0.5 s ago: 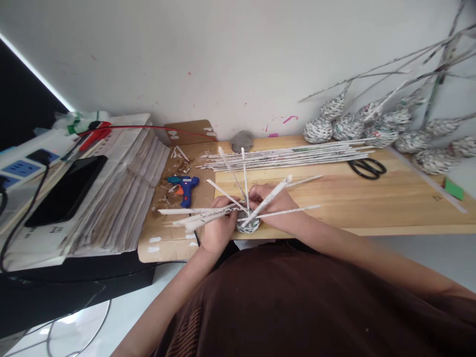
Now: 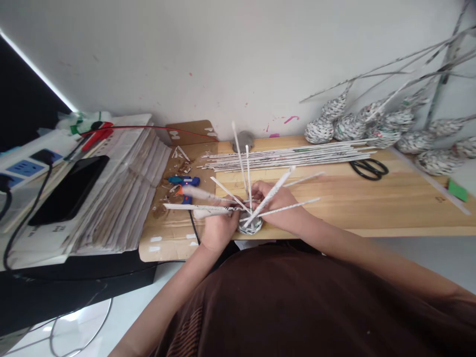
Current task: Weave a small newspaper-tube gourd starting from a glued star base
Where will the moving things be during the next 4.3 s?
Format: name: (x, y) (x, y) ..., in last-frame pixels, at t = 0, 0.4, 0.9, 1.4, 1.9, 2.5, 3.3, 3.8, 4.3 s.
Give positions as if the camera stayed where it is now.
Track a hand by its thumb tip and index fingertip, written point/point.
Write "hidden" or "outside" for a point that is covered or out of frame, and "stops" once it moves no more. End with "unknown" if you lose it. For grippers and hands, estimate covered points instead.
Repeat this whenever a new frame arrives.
partly woven newspaper-tube gourd: (250, 222) (250, 223) (251, 224) (253, 225) (250, 224) (242, 224) (241, 233) stops
right hand: (253, 203)/(250, 197) (255, 206)/(252, 207) (257, 208)/(253, 212) (259, 211)/(254, 217) (261, 208)/(253, 209) (248, 205)/(247, 203) (239, 216)/(241, 212) stops

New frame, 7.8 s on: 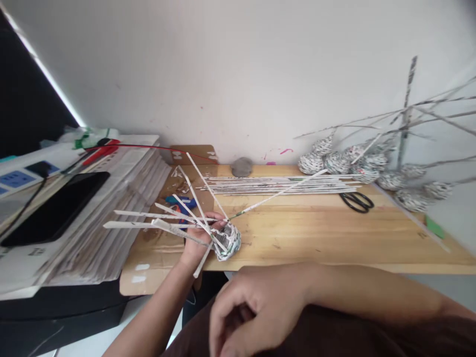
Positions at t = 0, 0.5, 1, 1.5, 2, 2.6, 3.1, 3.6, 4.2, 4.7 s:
partly woven newspaper-tube gourd: (226, 241) (195, 246) (221, 246) (220, 240) (222, 243) (221, 239) (222, 248) (164, 283) (151, 288) (138, 278)
blue hot glue gun: (184, 205) (184, 205) (184, 205) (184, 205) (184, 205) (184, 205) (184, 205) (183, 206) (196, 187) (236, 191)
left hand: (224, 222)/(220, 219) (197, 226)/(193, 224) (222, 225)/(218, 223) (223, 220)/(215, 218) (223, 222)/(218, 221) (221, 219)/(217, 217) (220, 226)/(216, 224) (153, 265)/(149, 261) (142, 266)/(138, 263) (117, 256)/(103, 258)
right hand: outside (265, 260)/(268, 265) (266, 222)/(263, 226) (265, 221)/(263, 225) (264, 221)/(263, 225) (253, 217)/(251, 220) (247, 222)/(246, 224) (168, 237)/(166, 229) (190, 213)/(203, 207) (227, 208)/(231, 204)

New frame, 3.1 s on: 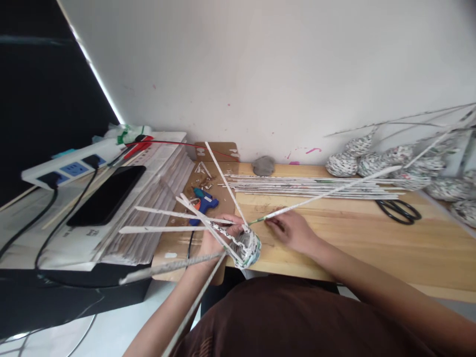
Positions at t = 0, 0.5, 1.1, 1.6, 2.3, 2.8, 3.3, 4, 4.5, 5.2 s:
partly woven newspaper-tube gourd: (245, 247) (193, 274) (182, 277) (171, 266) (195, 250) (206, 258) stops
blue hot glue gun: (206, 201) (206, 201) (219, 185) (259, 191) (277, 237) (261, 255) (257, 256) (260, 256) (261, 255) (270, 246)
left hand: (244, 224)/(240, 222) (184, 256)/(181, 252) (174, 255)/(171, 253) (155, 244)/(143, 244) (182, 230)/(173, 229) (194, 235)/(191, 232) (195, 237)/(197, 232) (197, 238)/(199, 235) (194, 237)/(196, 236) (192, 233)/(189, 230)
right hand: (269, 222)/(268, 224) (194, 230)/(192, 222) (217, 210)/(229, 204) (254, 207)/(257, 204) (278, 261)/(272, 260) (267, 283)/(259, 270) (265, 282)/(256, 273) (265, 281)/(261, 281) (265, 278)/(272, 293) (276, 263)/(277, 287)

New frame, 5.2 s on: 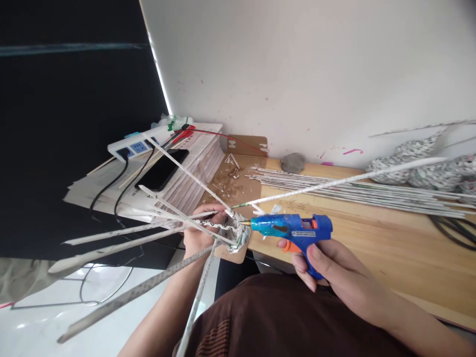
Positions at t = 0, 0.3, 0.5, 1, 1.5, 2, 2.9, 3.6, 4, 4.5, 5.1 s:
partly woven newspaper-tube gourd: (234, 233) (236, 237) (236, 239) (237, 240) (238, 240) (238, 240) (243, 229) (243, 198) stops
blue hot glue gun: (299, 232) (295, 236) (295, 237) (297, 236) (295, 236) (296, 233) (343, 223) (354, 228) (352, 229) (356, 226) (331, 224)
left hand: (225, 211)/(222, 208) (227, 213)/(224, 210) (229, 214)/(226, 212) (231, 215)/(227, 212) (231, 215)/(227, 212) (231, 215)/(228, 213) (239, 212)/(233, 208) (237, 187)/(237, 186) (243, 187)/(238, 183) (252, 217)/(252, 218) (341, 262)/(331, 248)
right hand: (305, 246)/(302, 269) (299, 255)/(300, 273) (297, 256)/(295, 266) (298, 256)/(293, 261) (299, 256)/(307, 276) (297, 255)/(306, 273) (353, 229)/(337, 237) (355, 239)/(346, 240) (353, 239)/(345, 239) (353, 242)/(347, 234) (390, 260)/(383, 246)

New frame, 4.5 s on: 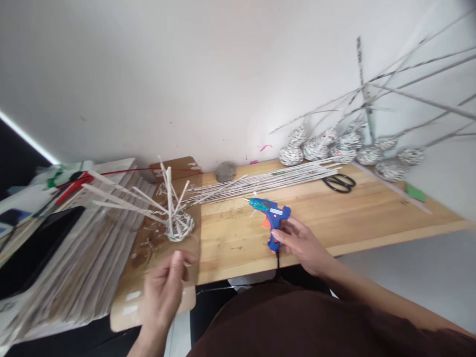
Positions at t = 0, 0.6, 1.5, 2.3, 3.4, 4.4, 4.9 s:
blue hot glue gun: (273, 215) (259, 221) (249, 221) (245, 221) (242, 222) stops
long translucent glue stick: (398, 191) (398, 191) (394, 189) (424, 241) (365, 285) (362, 278) (342, 268)
left hand: (184, 252)/(190, 250) (271, 254)/(268, 241) (259, 252)/(259, 236) (252, 247)/(258, 231) (238, 237)/(253, 240) (243, 242)/(251, 236) (248, 246)/(255, 235)
right hand: (272, 233)/(272, 224) (302, 232)/(298, 220) (425, 215)/(420, 208) (338, 277)/(338, 282) (267, 232)/(266, 233) stops

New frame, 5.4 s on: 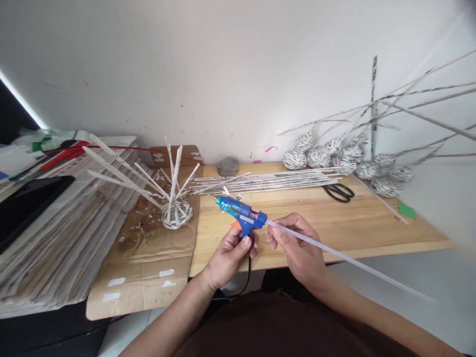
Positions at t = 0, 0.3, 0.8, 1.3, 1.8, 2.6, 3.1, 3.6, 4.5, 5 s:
partly woven newspaper-tube gourd: (176, 214) (176, 214) (176, 214) (176, 214) (176, 214) (176, 214) (176, 216) (186, 225) (120, 313) (125, 303)
blue hot glue gun: (245, 216) (245, 217) (243, 217) (246, 214) (251, 212) (271, 208) (268, 209) (273, 208) (165, 214) (148, 216)
long translucent glue stick: (348, 259) (366, 252) (350, 244) (339, 244) (323, 248) (323, 243) (326, 247) (321, 241) (268, 274) (260, 287)
left hand: (251, 239)/(256, 228) (251, 239)/(256, 231) (253, 239)/(256, 230) (254, 238)/(258, 227) (258, 243)/(257, 220) (149, 214)/(144, 209) (174, 207)/(170, 206) (182, 210)/(179, 205) (103, 289)/(103, 278) (115, 278)/(109, 265)
right hand: (274, 230)/(276, 229) (277, 225)/(280, 232) (276, 218)/(279, 232) (276, 219)/(279, 230) (254, 232)/(250, 226) (260, 225)/(257, 227) (259, 225)/(256, 228) (264, 217)/(259, 221) (146, 229)/(159, 230) (155, 240)/(154, 229)

